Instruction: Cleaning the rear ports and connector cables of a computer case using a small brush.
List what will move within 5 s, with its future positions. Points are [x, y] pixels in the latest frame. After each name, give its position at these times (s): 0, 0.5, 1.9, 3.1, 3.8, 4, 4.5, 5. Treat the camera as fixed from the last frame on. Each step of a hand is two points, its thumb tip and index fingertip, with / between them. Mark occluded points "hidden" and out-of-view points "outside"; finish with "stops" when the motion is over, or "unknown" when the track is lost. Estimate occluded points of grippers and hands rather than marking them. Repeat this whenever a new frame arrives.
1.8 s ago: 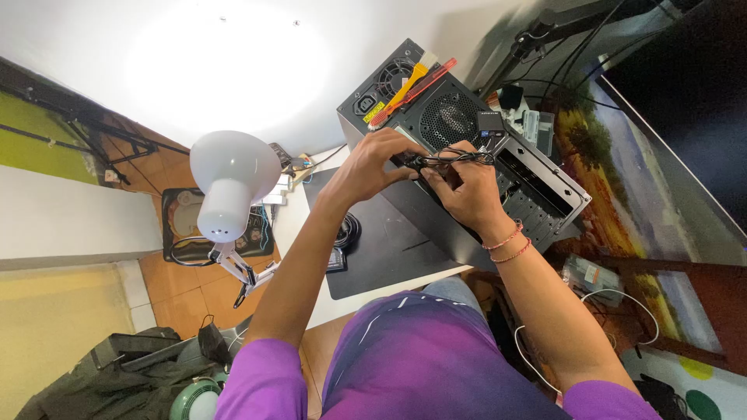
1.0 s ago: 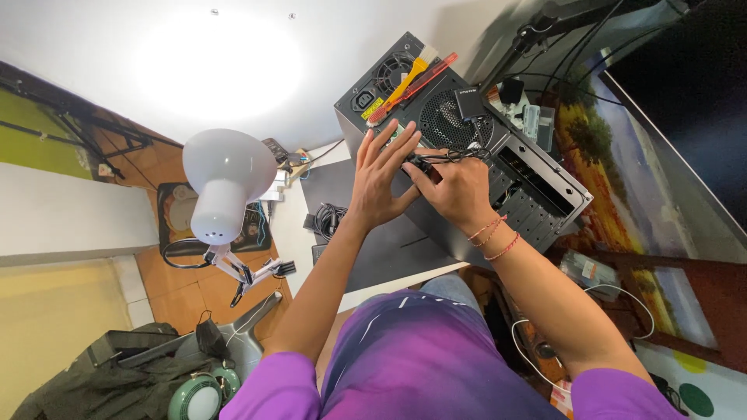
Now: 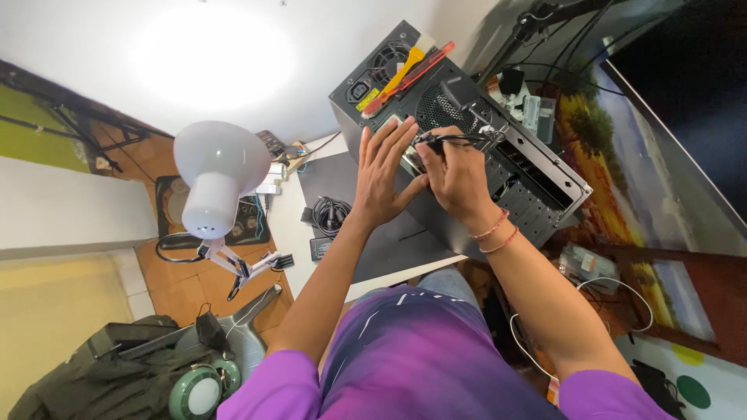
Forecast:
black video adapter with cable: [455, 138] [466, 137] [436, 137] [328, 138] [333, 136] [331, 134] [332, 139] [324, 134]
red toothbrush: [410, 78] [410, 78] [410, 78] [410, 78] [410, 78] [307, 94] [313, 98] [316, 91]
left hand: [427, 180]/[414, 127] [426, 179]/[414, 121] [421, 156]/[417, 97] [329, 150]/[326, 144] [342, 138]/[333, 132] [339, 140]/[328, 134] [349, 146]/[320, 135] [329, 135]/[323, 126]
right hand: [421, 148]/[426, 142] [427, 163]/[433, 160] [460, 191]/[458, 186] [327, 154]/[314, 110] [358, 111]/[328, 88] [336, 94]/[312, 77] [328, 98]/[323, 89] [334, 94]/[328, 81]

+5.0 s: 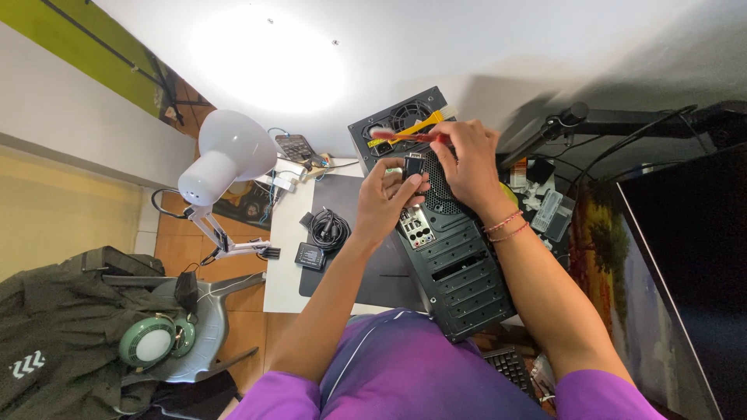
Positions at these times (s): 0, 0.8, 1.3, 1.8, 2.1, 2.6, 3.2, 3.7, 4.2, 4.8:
black video adapter with cable: [410, 173] [429, 195] [425, 200] [426, 196] [428, 190] [432, 190] [430, 191] [430, 186] stops
red toothbrush: [423, 138] [467, 199] [478, 191] [479, 189] [486, 187] [486, 189] [485, 190] [482, 188] [481, 191] [471, 195]
left hand: [415, 175]/[410, 166] [448, 197]/[433, 182] [444, 197]/[428, 190] [439, 197]/[427, 185] [440, 195]/[440, 182] [443, 197]/[441, 180] [442, 194]/[434, 179] [432, 190]/[438, 174] [426, 187]/[435, 168] [436, 194]/[437, 172]
right hand: [434, 145]/[434, 133] [470, 201]/[482, 196] [482, 193]/[495, 190] [483, 192]/[496, 189] [488, 192]/[502, 189] [487, 192]/[498, 190] [484, 193]/[496, 192] [484, 192]/[499, 190] [481, 196]/[495, 192] [473, 201]/[488, 194]

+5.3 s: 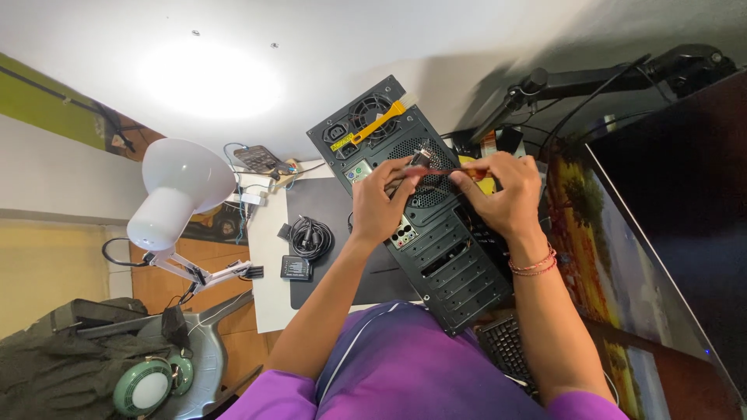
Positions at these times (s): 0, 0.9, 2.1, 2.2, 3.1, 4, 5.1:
red toothbrush: [451, 173] [459, 164] [446, 171] [457, 159] [456, 158] [445, 175] [454, 165]
left hand: [416, 176]/[412, 157] [410, 173]/[406, 155] [412, 174]/[409, 158] [412, 174]/[406, 156] [414, 174]/[406, 159] [399, 171]/[404, 156] [410, 178]/[405, 160]

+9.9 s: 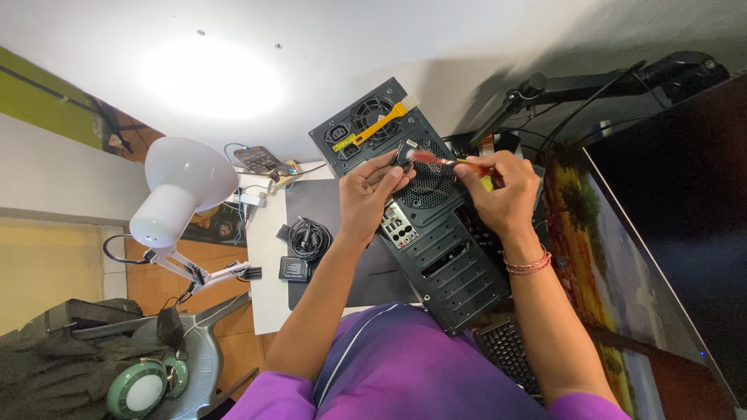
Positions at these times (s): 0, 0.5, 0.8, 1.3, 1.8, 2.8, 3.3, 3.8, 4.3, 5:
red toothbrush: [456, 163] [458, 160] [455, 160] [451, 164] [450, 164] [457, 165] [451, 169] [453, 167] [452, 167] [469, 151]
left hand: [399, 169]/[399, 151] [400, 170]/[398, 151] [403, 171]/[401, 154] [408, 174]/[403, 154] [410, 176]/[404, 159] [406, 165]/[412, 153] [399, 161]/[408, 147] [397, 160]/[405, 144] [400, 163]/[406, 143] [416, 169]/[399, 140]
right hand: [458, 166]/[472, 162] [458, 164]/[474, 158] [457, 165]/[471, 160] [451, 169]/[465, 162] [453, 169]/[468, 162] [461, 166]/[473, 163] [452, 172]/[466, 166] [454, 171]/[467, 165] [453, 171]/[465, 166] [472, 150]/[483, 151]

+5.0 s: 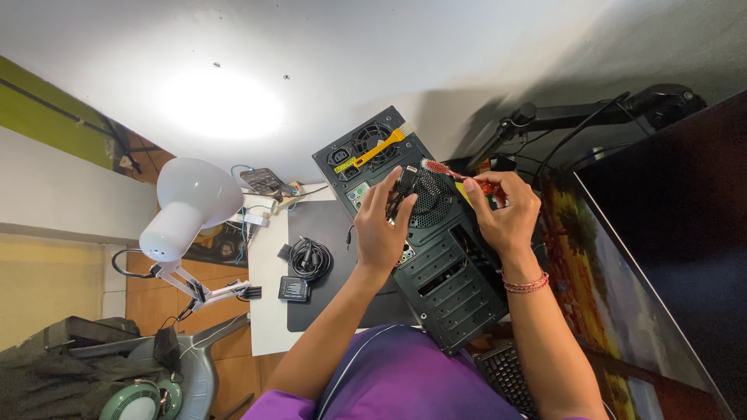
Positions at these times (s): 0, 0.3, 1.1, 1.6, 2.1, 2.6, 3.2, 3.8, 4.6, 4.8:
red toothbrush: [465, 178] [458, 181] [452, 195] [453, 191] [453, 193] [452, 191] [456, 186] [448, 191] [452, 187] [453, 186]
left hand: [414, 196]/[398, 168] [402, 189]/[409, 180] [413, 193]/[414, 176] [411, 191]/[413, 173] [410, 189]/[412, 175] [408, 189]/[410, 175] [403, 188]/[408, 174] [396, 189]/[407, 172] [403, 190]/[408, 171] [404, 191]/[408, 173]
right hand: [468, 178]/[478, 179] [464, 185]/[471, 182] [458, 198]/[464, 188] [459, 195]/[466, 187] [458, 196]/[467, 188] [459, 194]/[465, 185] [464, 189]/[471, 183] [454, 195]/[462, 187] [457, 192]/[464, 186] [459, 190]/[466, 185]

